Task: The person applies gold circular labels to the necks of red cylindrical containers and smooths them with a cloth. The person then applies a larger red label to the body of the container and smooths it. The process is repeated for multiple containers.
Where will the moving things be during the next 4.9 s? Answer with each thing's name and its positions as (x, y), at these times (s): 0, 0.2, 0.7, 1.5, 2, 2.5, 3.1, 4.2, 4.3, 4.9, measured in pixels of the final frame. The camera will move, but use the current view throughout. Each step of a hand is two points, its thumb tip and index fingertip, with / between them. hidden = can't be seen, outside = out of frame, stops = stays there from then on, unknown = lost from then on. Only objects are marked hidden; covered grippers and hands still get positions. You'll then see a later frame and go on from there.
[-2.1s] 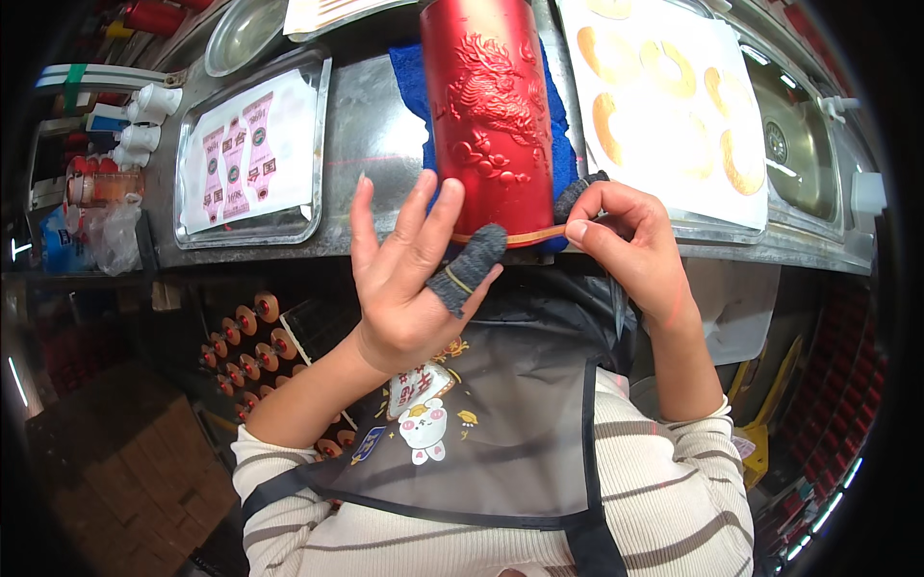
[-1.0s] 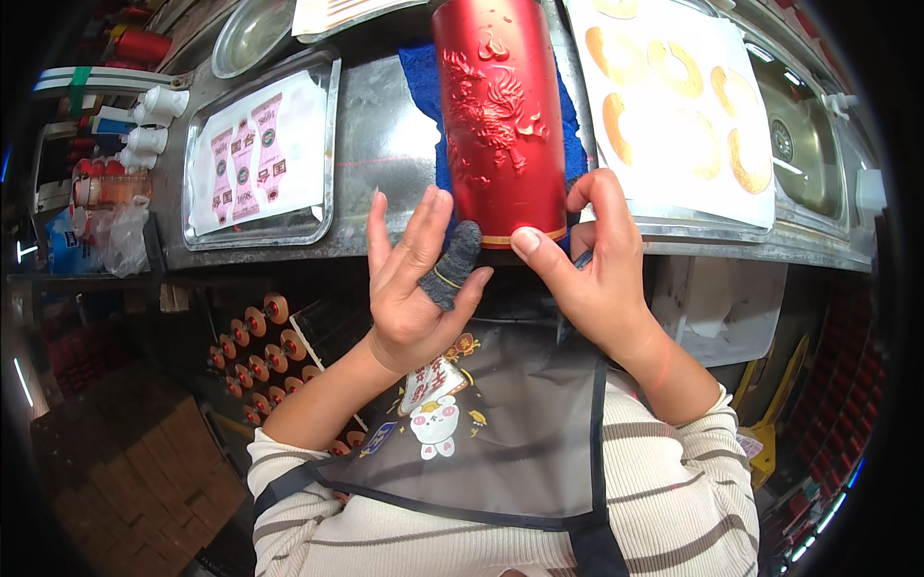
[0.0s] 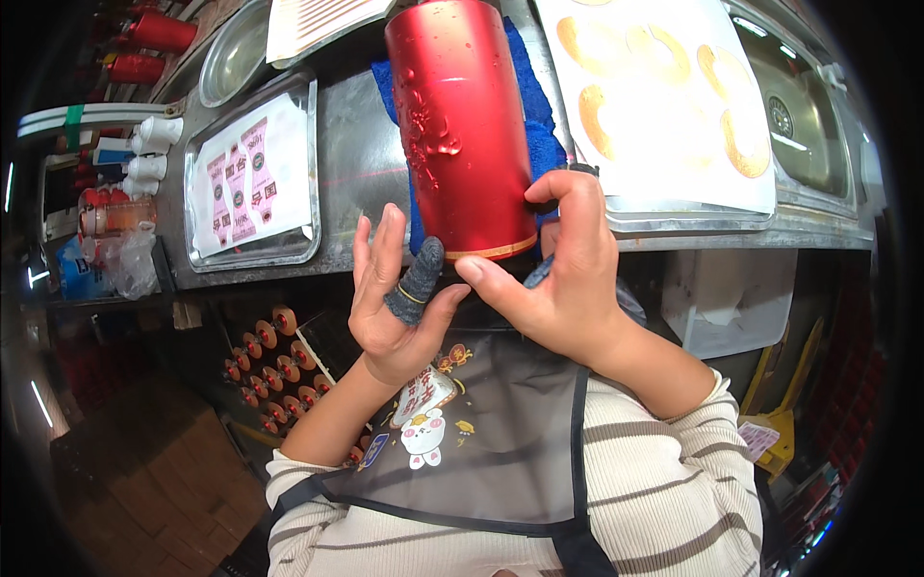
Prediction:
red embossed bottle with gold lettering: (462, 130) (460, 129) (459, 125) (459, 117) (468, 124) (477, 119) (495, 118) (319, 566) outside (491, 551)
thin gold strip label: (494, 252) (503, 250) (446, 259) (505, 240) (488, 251) (498, 243) (514, 242) hidden hidden hidden
left hand: (465, 284)/(425, 232) (457, 281)/(437, 243) (465, 278)/(465, 252) (475, 245)/(487, 175) (485, 243)/(405, 161) (495, 239)/(453, 179) (457, 278)/(422, 184) outside/(272, 570) outside (487, 564)/(491, 566)
right hand: (474, 258)/(533, 189) (470, 252)/(526, 189) (500, 243)/(525, 192) (549, 295)/(529, 279) (560, 282)/(549, 267) (561, 294)/(550, 278) (514, 352)/(491, 342) (404, 355)/(303, 324) (411, 381)/(329, 330) (417, 242)/(380, 211)

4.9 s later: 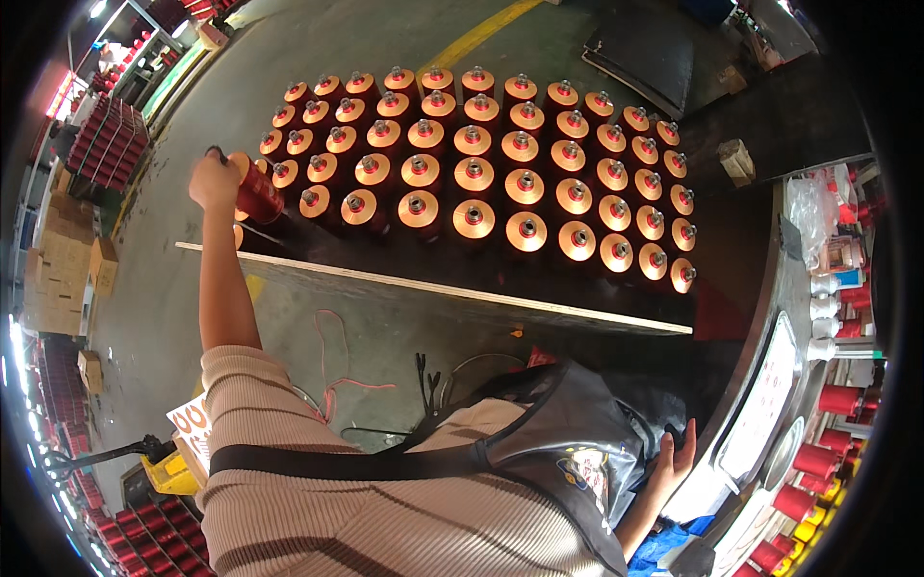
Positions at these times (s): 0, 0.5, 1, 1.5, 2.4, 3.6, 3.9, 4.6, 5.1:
red embossed bottle with gold lettering: (254, 190) (273, 210) (287, 172) hidden hidden hidden hidden hidden hidden
plain red cylindrical bottle: hidden hidden hidden hidden (775, 538) (757, 500) (752, 502) (779, 492) (765, 493)
gold ring-shaped label: outside outside outside outside outside outside outside (790, 511) (772, 499)
dark blue flat scraper: hidden hidden hidden (608, 567) (624, 556) outside outside (737, 544) (726, 536)
left hand: (228, 160)/(219, 163) (266, 197)/(262, 196) (279, 145)/(269, 150) (771, 413)/(776, 406) (775, 552)/(798, 531) (725, 489)/(758, 488) (722, 500)/(758, 492) (764, 497)/(771, 486) (764, 477)/(780, 454)
right hand: (666, 438)/(687, 424) (672, 448)/(697, 436) (656, 462)/(684, 449) (637, 576)/(642, 562) (628, 553)/(637, 555) outside outside (754, 534)/(750, 539) (752, 529)/(750, 525)

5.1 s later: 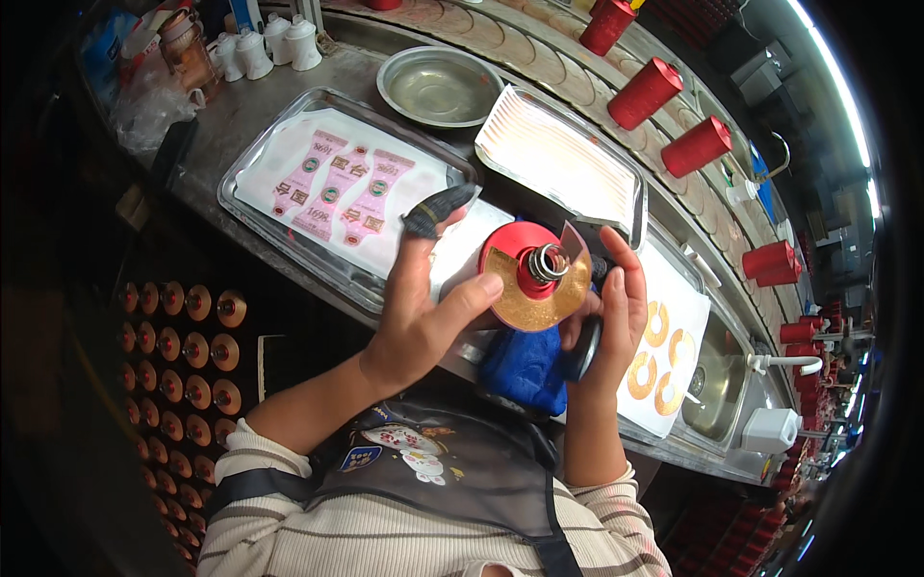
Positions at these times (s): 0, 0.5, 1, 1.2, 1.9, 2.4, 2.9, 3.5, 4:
plain red cylindrical bottle: (525, 271) (535, 289) stops
gold ring-shaped label: (537, 293) (548, 291) (540, 282) (538, 274) (540, 272) (548, 277) (561, 287) stops
dark blue flat scraper: (583, 349) (581, 368) hidden hidden hidden hidden hidden hidden hidden
left hand: (485, 284)/(458, 199) (528, 318)/(516, 240) (537, 337)/(520, 255) (538, 337)/(518, 254) (525, 322)/(516, 250) (524, 316)/(521, 240) (515, 310)/(513, 235) stops
right hand: (604, 272)/(601, 234) (583, 298)/(611, 265) (584, 298)/(598, 258) (576, 315)/(599, 259) (562, 328)/(592, 270) (562, 322)/(580, 265) (561, 306)/(570, 256) (547, 315)/(568, 256) (551, 311)/(567, 253)

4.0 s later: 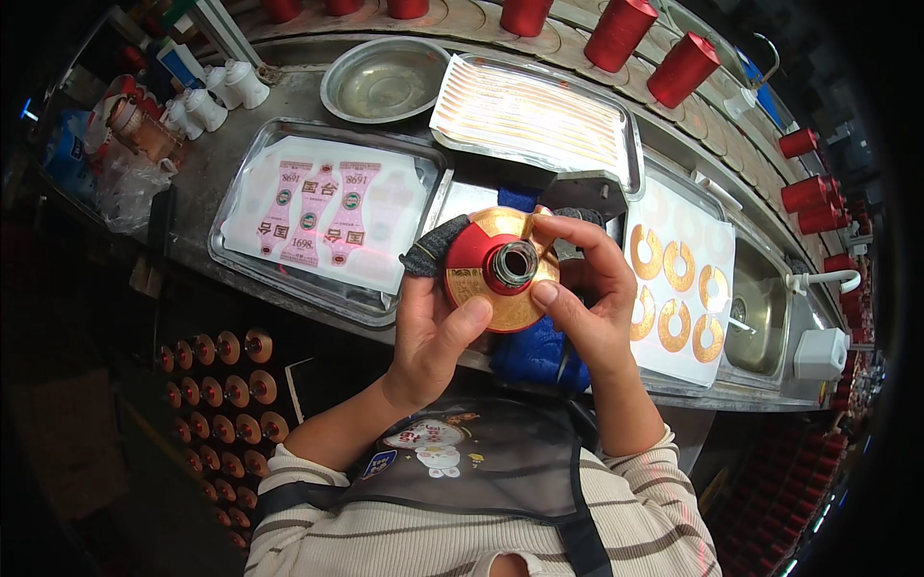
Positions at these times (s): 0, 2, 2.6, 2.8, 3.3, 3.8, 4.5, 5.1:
plain red cylindrical bottle: (500, 271) (491, 267) (489, 283) stops
gold ring-shaped label: (505, 278) (496, 274) (492, 287) (483, 288) stops
dark blue flat scraper: hidden hidden (566, 349) (559, 358) (547, 363) (558, 367) stops
left hand: (483, 304)/(470, 217) (499, 341)/(484, 212) (481, 366)/(485, 220) (488, 357)/(475, 229) (491, 318)/(480, 219) (490, 318)/(479, 224) unknown
right hand: (533, 290)/(540, 220) (537, 261)/(555, 173) (537, 271)/(559, 181) (534, 278)/(553, 186) (519, 289)/(528, 234) (517, 304)/(521, 246) (516, 297)/(520, 241) (521, 298)/(523, 241)

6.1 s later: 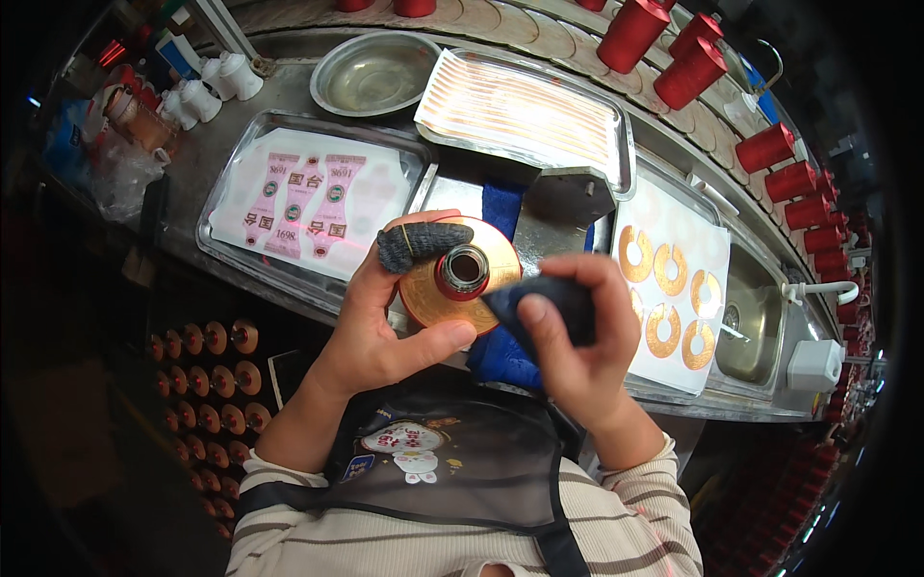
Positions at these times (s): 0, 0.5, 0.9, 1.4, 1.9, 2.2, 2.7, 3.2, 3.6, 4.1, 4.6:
plain red cylindrical bottle: (459, 278) (460, 282) (467, 280) (482, 275) (483, 274) (479, 275) (481, 274) (499, 260) (495, 260) (494, 250) (471, 261)
gold ring-shaped label: (459, 280) (462, 284) (473, 280) (489, 272) (487, 273) (485, 272) (488, 271) (504, 257) (500, 255) (498, 245) (471, 261)
dark blue flat scraper: (543, 310) (571, 268) (518, 314) (485, 324) (462, 354) (496, 340) (509, 324) (523, 315) (531, 314) (484, 320) (554, 277)
left hand: (467, 333)/(452, 224) (467, 334)/(457, 229) (487, 341)/(466, 237) (505, 319)/(468, 236) (513, 318)/(453, 244) (515, 323)/(440, 225) (504, 333)/(434, 219) (524, 323)/(451, 225) (519, 320)/(457, 220) (520, 305)/(459, 223) (501, 310)/(456, 227)
right hand: (525, 302)/(547, 271) (559, 250)/(575, 219) (532, 353)/(507, 338) (500, 352)/(476, 357) (498, 368)/(466, 375) (507, 353)/(497, 345) (506, 335)/(503, 327) (514, 325)/(513, 312) (525, 328)/(517, 311) (501, 347)/(472, 328) (533, 266)/(553, 238)

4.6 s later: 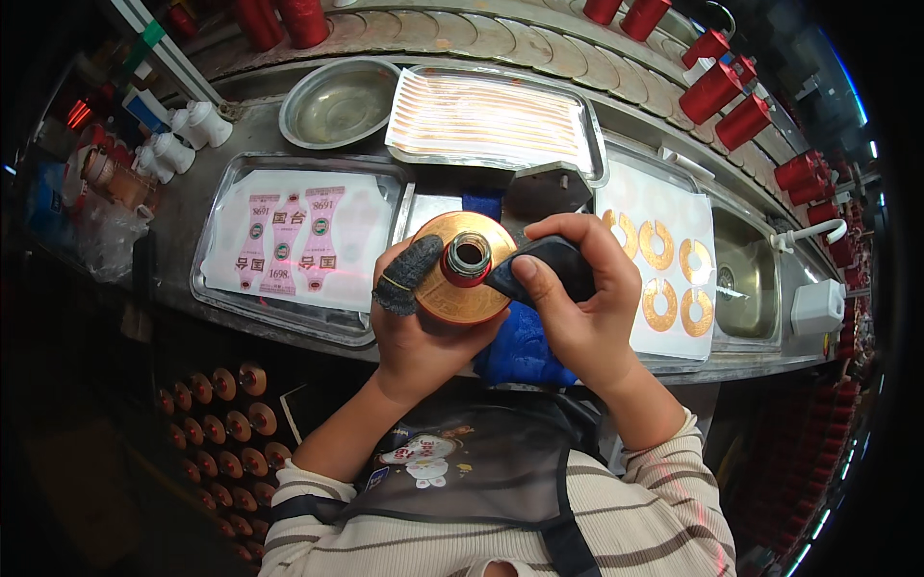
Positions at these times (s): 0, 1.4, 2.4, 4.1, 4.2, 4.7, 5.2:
plain red cylindrical bottle: (462, 270) (459, 260) (482, 272) (542, 292) (541, 291) (554, 291) (568, 291)
gold ring-shaped label: (462, 270) (461, 258) (490, 270) hidden hidden hidden hidden
dark blue flat scraper: (543, 271) (552, 298) (509, 197) (597, 319) (596, 317) (602, 297) (617, 289)
left hand: (498, 312)/(442, 240) (492, 331)/(406, 236) (501, 330)/(460, 216) (583, 260)/(518, 226) (584, 258)/(517, 223) (535, 295)/(483, 215) (251, 255)/(223, 226)
right hand: (521, 265)/(536, 235) (532, 286)/(545, 260) (491, 182)/(491, 158) (563, 344)/(576, 278) (565, 338)/(578, 274) (597, 321)/(596, 271) (611, 300)/(611, 267)

